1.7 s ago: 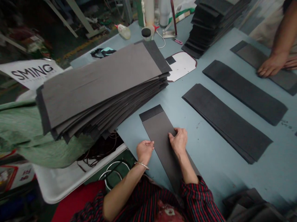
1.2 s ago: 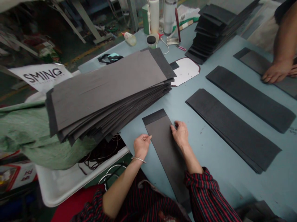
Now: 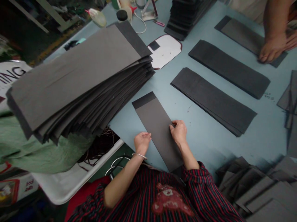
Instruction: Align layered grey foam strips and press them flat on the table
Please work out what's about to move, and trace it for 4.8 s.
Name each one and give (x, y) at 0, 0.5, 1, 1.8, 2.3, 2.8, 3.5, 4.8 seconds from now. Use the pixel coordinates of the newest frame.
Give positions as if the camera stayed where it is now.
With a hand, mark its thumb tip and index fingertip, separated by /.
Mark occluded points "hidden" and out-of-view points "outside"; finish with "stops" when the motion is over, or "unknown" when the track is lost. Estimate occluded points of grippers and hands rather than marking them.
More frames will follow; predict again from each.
grey foam strip layered on black backing: (160, 131) (161, 128) (161, 128) (162, 127) (163, 127) (162, 127) (163, 131) (168, 137)
left hand: (151, 133)/(149, 134) (150, 129)/(148, 129) (155, 139)/(153, 140) (162, 148)/(160, 149) (165, 154)/(163, 156) (167, 159)/(166, 162) (174, 170)/(169, 171) (182, 179)/(175, 175)
right hand: (171, 125)/(172, 123) (171, 123)/(172, 120) (173, 130)/(175, 127) (180, 138)/(182, 135) (184, 144)/(187, 140) (186, 149)/(188, 146) (188, 152)/(190, 149) (194, 155)/(192, 148)

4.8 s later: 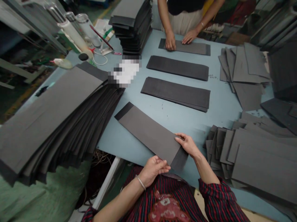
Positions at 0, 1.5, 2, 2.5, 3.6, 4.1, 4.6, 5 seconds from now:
grey foam strip layered on black backing: (149, 133) (147, 127) (148, 126) (148, 126) (151, 124) (151, 126) (149, 126) (146, 129)
left hand: (168, 160)/(165, 161) (158, 162)/(160, 149) (156, 154)/(158, 141) (150, 144)/(150, 133) (161, 142)/(163, 131) (141, 115)/(137, 104) (129, 115)/(126, 110) (123, 120)/(123, 121)
right hand: (175, 138)/(174, 135) (160, 155)/(161, 142) (159, 155)/(161, 141) (154, 154)/(156, 140) (162, 144)/(170, 133) (161, 143)/(169, 131) (150, 119)/(153, 112) (137, 107)/(139, 103)

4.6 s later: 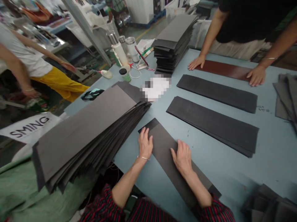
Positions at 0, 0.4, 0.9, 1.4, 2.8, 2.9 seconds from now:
grey foam strip layered on black backing: (171, 157) (166, 156) (165, 156) (164, 156) (169, 155) (168, 155)
left hand: (151, 137)/(149, 130) (143, 138)/(143, 139) unknown
right hand: (174, 148)/(178, 140) (160, 128)/(163, 124) (160, 127)/(162, 126) (160, 126)/(162, 125) (187, 160)/(188, 158) (186, 160)/(187, 159)

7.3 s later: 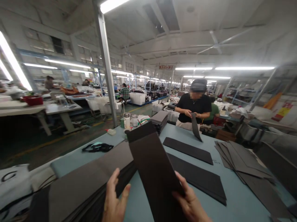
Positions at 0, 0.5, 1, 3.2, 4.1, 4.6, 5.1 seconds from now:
grey foam strip layered on black backing: (157, 179) (143, 186) (127, 186) (97, 170) (111, 159) (118, 159) (136, 148)
black backing strip: (197, 177) (197, 177) (197, 177) (197, 177) (197, 177) (197, 177) (187, 163)
left hand: (126, 185)/(118, 172) (133, 198)/(126, 183) (115, 201)/(113, 181) unknown
right hand: (174, 194)/(172, 175) (153, 187)/(158, 170) (137, 189)/(144, 173) (100, 178)/(106, 175) (120, 163)/(119, 172) (121, 164)/(119, 172) (188, 170)/(191, 168)

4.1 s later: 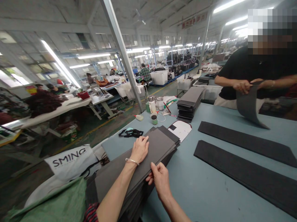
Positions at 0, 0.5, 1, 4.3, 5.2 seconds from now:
grey foam strip layered on black backing: (142, 157) (136, 158) (140, 142) stops
left hand: (148, 143)/(149, 137) (153, 145)/(148, 137) (211, 181)/(210, 171) unknown
right hand: (152, 162)/(154, 171) (154, 162)/(153, 168) (251, 172)/(255, 169) unknown

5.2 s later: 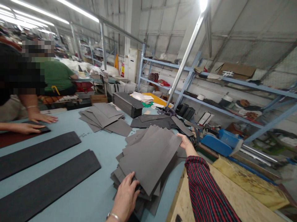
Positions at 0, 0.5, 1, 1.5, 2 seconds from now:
grey foam sheet: (155, 159) (154, 157) (159, 157) (133, 153) hidden
left hand: (135, 190)/(139, 185) (133, 191)/(137, 187) (131, 194)/(137, 187) (110, 200)/(117, 199) unknown

